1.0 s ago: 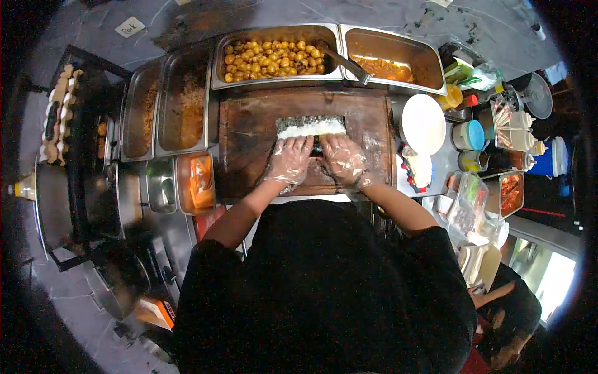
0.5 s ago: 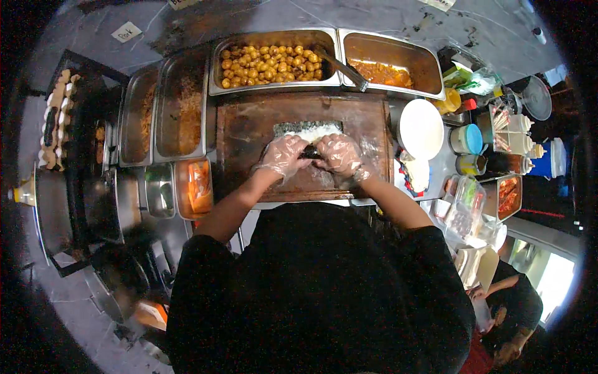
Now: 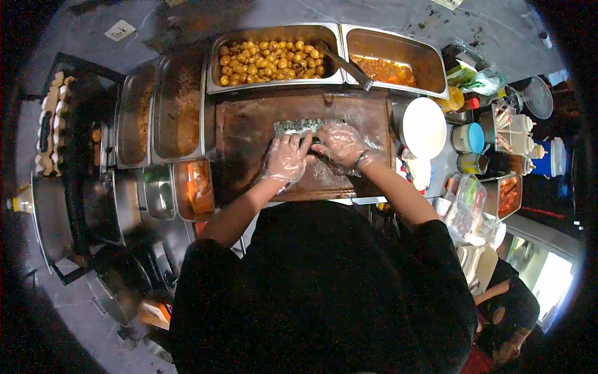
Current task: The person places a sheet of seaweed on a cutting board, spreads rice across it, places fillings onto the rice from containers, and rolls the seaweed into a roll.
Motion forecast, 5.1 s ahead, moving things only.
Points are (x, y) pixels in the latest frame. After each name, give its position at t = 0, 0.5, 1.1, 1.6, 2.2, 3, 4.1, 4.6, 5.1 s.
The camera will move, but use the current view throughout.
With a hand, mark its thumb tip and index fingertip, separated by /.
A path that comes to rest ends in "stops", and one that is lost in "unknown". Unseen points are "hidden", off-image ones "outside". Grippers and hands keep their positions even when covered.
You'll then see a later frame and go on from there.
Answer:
seaweed rice roll: (310, 137) (311, 139) (312, 136) (313, 137) (314, 131) (311, 130) (312, 149) (310, 142) (309, 140)
left hand: (313, 160)/(308, 132) (312, 156)/(304, 140) (317, 152)/(310, 134) (321, 156)/(306, 136) (310, 146)/(309, 125) (305, 139)/(303, 119) (302, 159)/(299, 138) (311, 154)/(303, 133) (323, 150)/(320, 125)
right hand: (314, 149)/(321, 138) (323, 149)/(322, 140) (317, 134)/(324, 130) (323, 146)/(325, 140) (319, 131)/(323, 124) (316, 145)/(323, 128) (314, 159)/(323, 140) (315, 138)/(316, 127) (359, 140)/(357, 128)

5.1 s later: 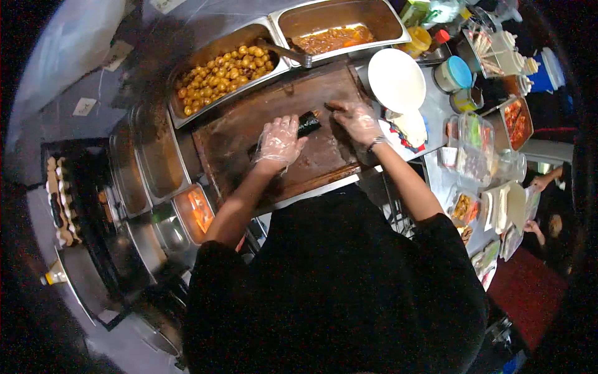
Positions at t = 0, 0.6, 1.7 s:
left hand: (305, 138)/(293, 116) (317, 131)/(302, 112) (261, 168)/(251, 156)
right hand: (336, 116)/(330, 105) (312, 112)/(312, 113) (308, 137)/(286, 111)

